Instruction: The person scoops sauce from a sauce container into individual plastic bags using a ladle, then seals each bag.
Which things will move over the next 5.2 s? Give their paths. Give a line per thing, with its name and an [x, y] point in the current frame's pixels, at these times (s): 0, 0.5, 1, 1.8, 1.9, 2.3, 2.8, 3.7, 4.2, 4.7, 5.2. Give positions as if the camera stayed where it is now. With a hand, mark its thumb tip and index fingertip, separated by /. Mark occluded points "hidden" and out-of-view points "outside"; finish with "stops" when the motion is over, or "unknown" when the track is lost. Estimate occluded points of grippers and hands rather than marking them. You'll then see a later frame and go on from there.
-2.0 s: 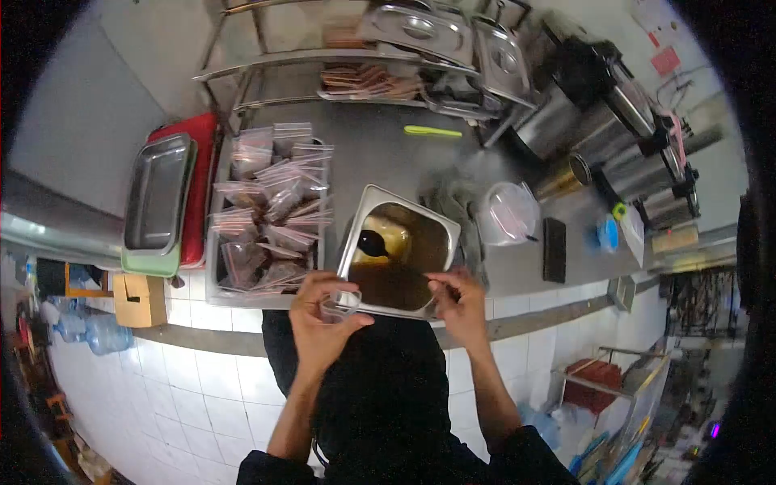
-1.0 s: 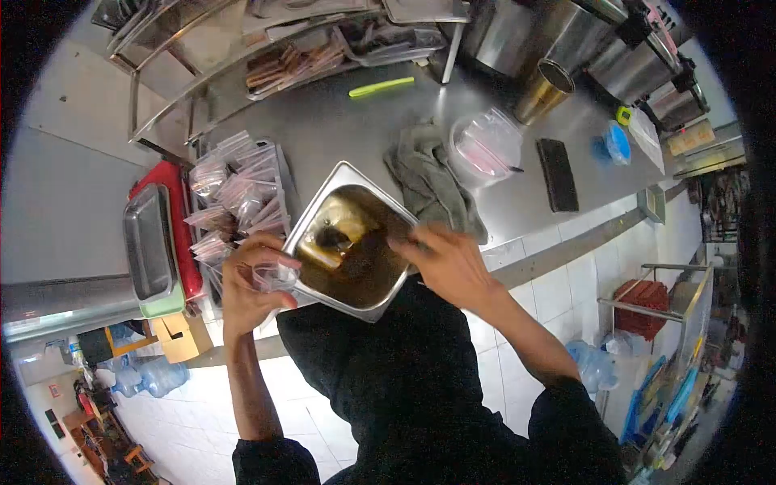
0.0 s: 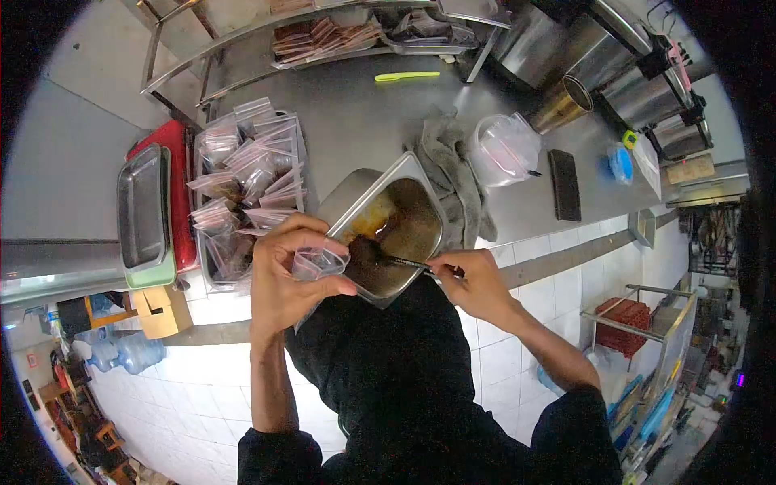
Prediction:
square steel sauce container: [386, 230] [356, 221] [295, 226] stops
black ladle: [388, 258] [395, 240] [420, 224] [455, 173] [454, 174] [464, 176] [457, 197] [449, 162] [386, 233] [290, 269] [290, 269]
small clear zip bag: [319, 263] [283, 279] [271, 310] [358, 214] [361, 214] [364, 210] [363, 209] [350, 201] [280, 257] [283, 321] [313, 370]
left hand: [364, 298]/[342, 249] [326, 287]/[302, 259] [319, 309]/[277, 279] [418, 212]/[368, 173] [416, 211]/[367, 175] [419, 204]/[368, 172] [398, 200]/[365, 171] [413, 199]/[352, 179] [318, 236]/[283, 229] [311, 310]/[276, 276] [355, 361]/[338, 344]
right hand: [440, 269]/[434, 263] [452, 251]/[444, 246] [483, 232]/[475, 226] [549, 212]/[545, 185] [550, 210]/[546, 184] [556, 210]/[555, 186] [554, 213]/[560, 211] [533, 211]/[532, 190] [423, 243]/[414, 218] [314, 343]/[295, 332] [342, 389]/[333, 372]

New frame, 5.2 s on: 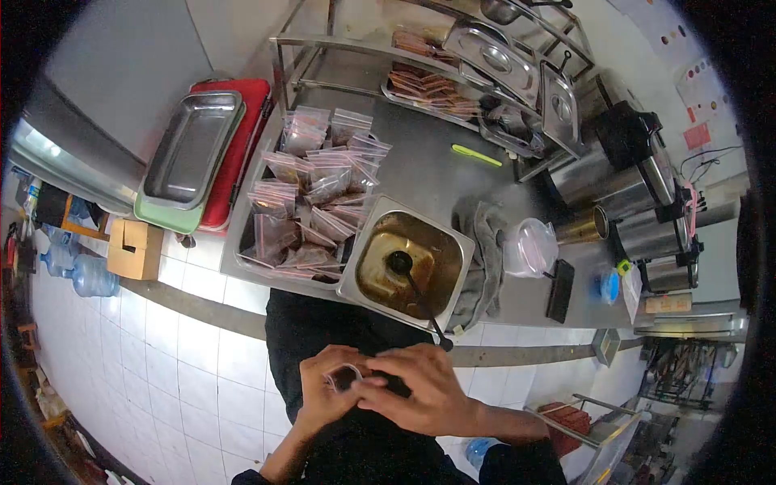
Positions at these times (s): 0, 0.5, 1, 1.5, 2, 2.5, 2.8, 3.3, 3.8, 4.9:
square steel sauce container: [406, 264] [422, 257] [463, 277] [462, 292] [449, 300] [435, 321] [423, 324] [413, 317] [437, 292] [442, 236]
black ladle: [415, 289] [419, 273] [447, 274] [451, 291] [448, 289] [432, 318] [413, 321] [402, 321] [424, 297] [541, 270]
small clear zip bag: [343, 378] [336, 309] [346, 312] [352, 340] [346, 349] [346, 355] [339, 355] [328, 349] [352, 341] [443, 286]
left hand: [379, 381]/[368, 362] [373, 306]/[364, 293] [391, 326]/[378, 284] [386, 355]/[386, 305] [376, 347]/[380, 313] [380, 357]/[376, 323] [376, 361]/[368, 325] [365, 359]/[360, 322] [386, 340]/[378, 308] [481, 291]/[461, 273]
right hand: [376, 401]/[376, 384] [430, 322]/[449, 299] [484, 317]/[475, 293] [475, 326]/[468, 302] [467, 336]/[462, 315] [446, 351]/[452, 336] [430, 356]/[434, 338] [420, 362]/[423, 347] [460, 329]/[452, 321] [575, 321]/[574, 308]

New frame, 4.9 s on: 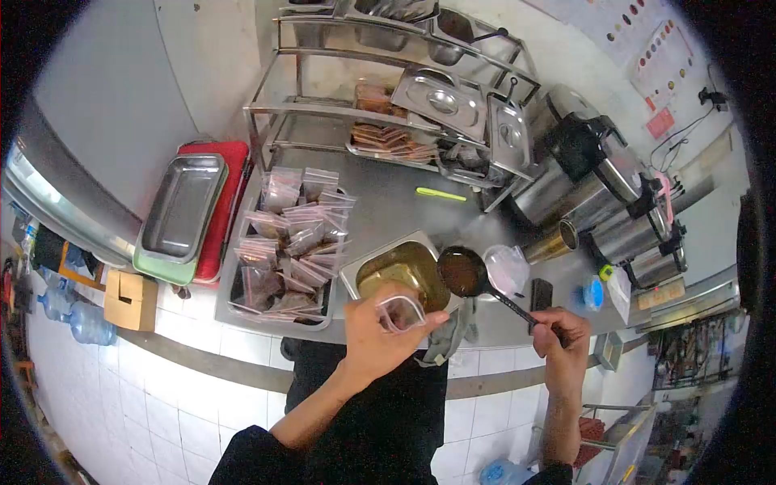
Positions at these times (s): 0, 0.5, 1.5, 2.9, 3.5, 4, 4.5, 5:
black ladle: [492, 290] [492, 298] [497, 300] [421, 291] [421, 291] [421, 291] [421, 291] hidden
small clear zip bag: [400, 314] [430, 294] [438, 286] [345, 359] [352, 386] [320, 378] [263, 323] [260, 258]
left hand: [435, 315]/[415, 302] [457, 296]/[445, 274] [462, 287]/[445, 273] [373, 350]/[359, 352] [351, 392]/[353, 370] [314, 383]/[312, 373] [251, 325]/[244, 306] [217, 298]/[217, 299]
right hand: [532, 329]/[529, 318] [540, 331]/[543, 320] [545, 335]/[550, 328] [451, 319]/[458, 295] [380, 388]/[375, 379] [332, 387]/[318, 362] [287, 327]/[277, 318] [276, 248]/[261, 250]

